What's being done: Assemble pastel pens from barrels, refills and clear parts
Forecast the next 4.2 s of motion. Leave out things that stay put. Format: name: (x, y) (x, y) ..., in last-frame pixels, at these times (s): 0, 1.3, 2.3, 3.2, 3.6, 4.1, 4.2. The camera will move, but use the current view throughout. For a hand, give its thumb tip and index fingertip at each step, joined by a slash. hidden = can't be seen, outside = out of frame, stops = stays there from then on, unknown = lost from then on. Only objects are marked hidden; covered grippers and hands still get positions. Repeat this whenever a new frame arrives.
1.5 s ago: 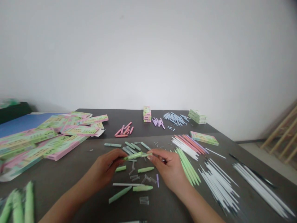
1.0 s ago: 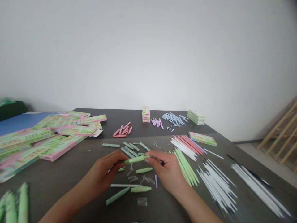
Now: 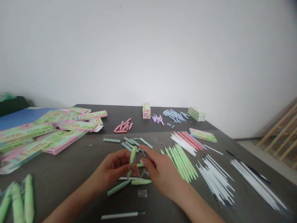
light green upper pen barrel: (133, 157) (123, 158) hidden (137, 169) (135, 172) stops
white pen refill: (123, 216) (144, 169) (145, 171) (146, 159) stops
left hand: (136, 166)/(136, 164) (126, 160)/(131, 158) (130, 171)/(138, 171) (142, 172)/(142, 176) (140, 172)/(143, 179) (141, 173)/(142, 176) (141, 173)/(142, 175)
right hand: (144, 162)/(140, 151) (155, 181)/(159, 188) (148, 169)/(157, 174) (151, 149)/(148, 153) (152, 149)/(148, 155) stops

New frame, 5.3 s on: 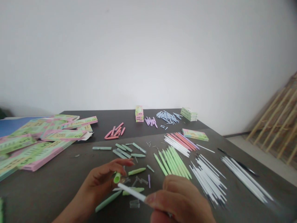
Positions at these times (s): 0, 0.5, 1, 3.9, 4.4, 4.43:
light green upper pen barrel: (117, 178) (123, 182) hidden hidden hidden hidden
white pen refill: hidden (128, 188) hidden (133, 205) stops

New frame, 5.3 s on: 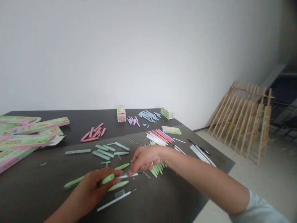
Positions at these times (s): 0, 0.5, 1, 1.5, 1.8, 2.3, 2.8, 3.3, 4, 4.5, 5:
light green upper pen barrel: (106, 180) (96, 171) (95, 172) (93, 171) (105, 175) (107, 175) (107, 176) (106, 176) (80, 167) (81, 166) (88, 175)
white pen refill: (129, 176) (117, 162) (116, 160) (112, 162) (121, 157) (125, 157) (115, 168) (113, 168) (87, 151) (89, 148) (96, 158)
light green tapered lower pen barrel: (122, 167) (122, 167) (122, 167) (122, 167) (122, 167) (122, 167) (122, 167) (122, 167) (122, 167) (120, 169) (120, 152)
left hand: (121, 178)/(124, 178) (114, 169)/(113, 178) (114, 168)/(112, 179) (112, 166)/(111, 178) (117, 173)/(118, 176) (117, 173)/(120, 180) (117, 175)/(117, 186) (113, 172)/(121, 172) (88, 157)/(92, 155) (84, 156)/(95, 151) (96, 160)/(103, 158)
right hand: (129, 179)/(138, 173) (142, 141)/(137, 138) (125, 146)/(122, 148) (115, 154)/(112, 152) (128, 147)/(123, 151) (133, 147)/(128, 151) (114, 163)/(106, 171) (118, 161)/(110, 165) (123, 160)/(119, 160) (126, 169)/(125, 166) (126, 154)/(125, 162)

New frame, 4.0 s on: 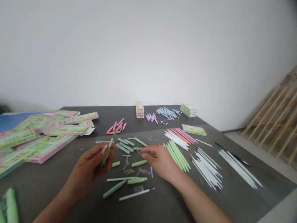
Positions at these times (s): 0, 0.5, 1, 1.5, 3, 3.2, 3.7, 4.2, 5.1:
light green upper pen barrel: (105, 158) (106, 158) (112, 166) (113, 170) (125, 165) (123, 167) (122, 166) (121, 165) hidden
white pen refill: (110, 144) (112, 141) (118, 151) (124, 155) hidden hidden hidden hidden hidden
light green tapered lower pen barrel: (139, 163) (139, 163) (139, 148) (151, 139) (140, 156) (138, 157) (135, 160) stops
left hand: (111, 150)/(115, 148) (108, 149)/(117, 145) (118, 153)/(124, 152) (124, 156)/(126, 164) (133, 169)/(137, 163) (132, 168)/(136, 164) (129, 167)/(132, 164) (127, 167)/(129, 165) (125, 165)/(127, 165)
right hand: (142, 157)/(139, 155) (145, 165)/(144, 161) (145, 151)/(144, 159) (157, 139)/(153, 137) (148, 153)/(140, 153) (148, 155)/(140, 154) (143, 155)/(143, 162) (143, 155)/(140, 156) (142, 156)/(141, 162)

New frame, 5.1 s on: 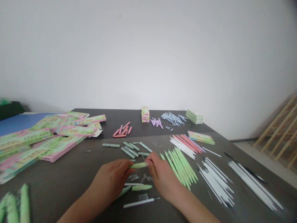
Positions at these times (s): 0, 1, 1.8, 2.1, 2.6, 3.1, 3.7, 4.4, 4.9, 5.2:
light green upper pen barrel: hidden hidden (109, 157) (108, 159) (107, 167) (93, 166) hidden hidden (11, 208) (11, 208)
light green tapered lower pen barrel: (140, 165) (138, 167) (121, 188) (116, 194) (113, 208) (82, 221) hidden hidden outside outside
left hand: (131, 169)/(133, 170) (124, 169)/(130, 170) (109, 145)/(123, 151) (110, 145)/(123, 151) (111, 152)/(110, 164) (99, 144)/(107, 152) (44, 182)/(49, 176) (40, 181)/(38, 187) (111, 160)/(113, 157) (128, 186)/(134, 184)
right hand: (148, 162)/(147, 167) (143, 162)/(148, 176) (125, 184)/(127, 207) (122, 190)/(116, 207) (120, 196)/(119, 214) (120, 199)/(121, 210) (145, 175)/(146, 179) (159, 171)/(152, 162) (150, 165)/(148, 166) (152, 164)/(152, 158)

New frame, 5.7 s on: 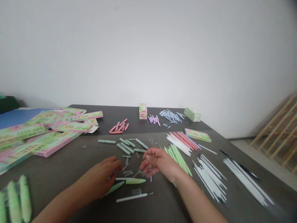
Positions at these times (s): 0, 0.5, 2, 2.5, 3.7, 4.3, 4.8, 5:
small purple pen plunger: (151, 177) (151, 177) hidden (151, 159) (136, 165) (135, 167) (150, 151) (150, 151)
small clear plastic pen part: (125, 167) (125, 167) hidden (127, 166) (132, 169) (132, 170) (147, 152) (148, 152)
left hand: (114, 172)/(120, 175) (101, 156)/(103, 157) (125, 166)/(126, 170) (128, 169)/(127, 171) (134, 170)/(133, 174) (132, 171)/(132, 175) (118, 161)/(118, 164) (121, 163)/(123, 167)
right hand: (144, 156)/(146, 158) (154, 151)/(153, 148) (155, 171)/(151, 169) (152, 161)/(149, 158) (138, 164)/(135, 164) (139, 164)/(137, 170) (154, 151)/(151, 154) (156, 150)/(153, 152)

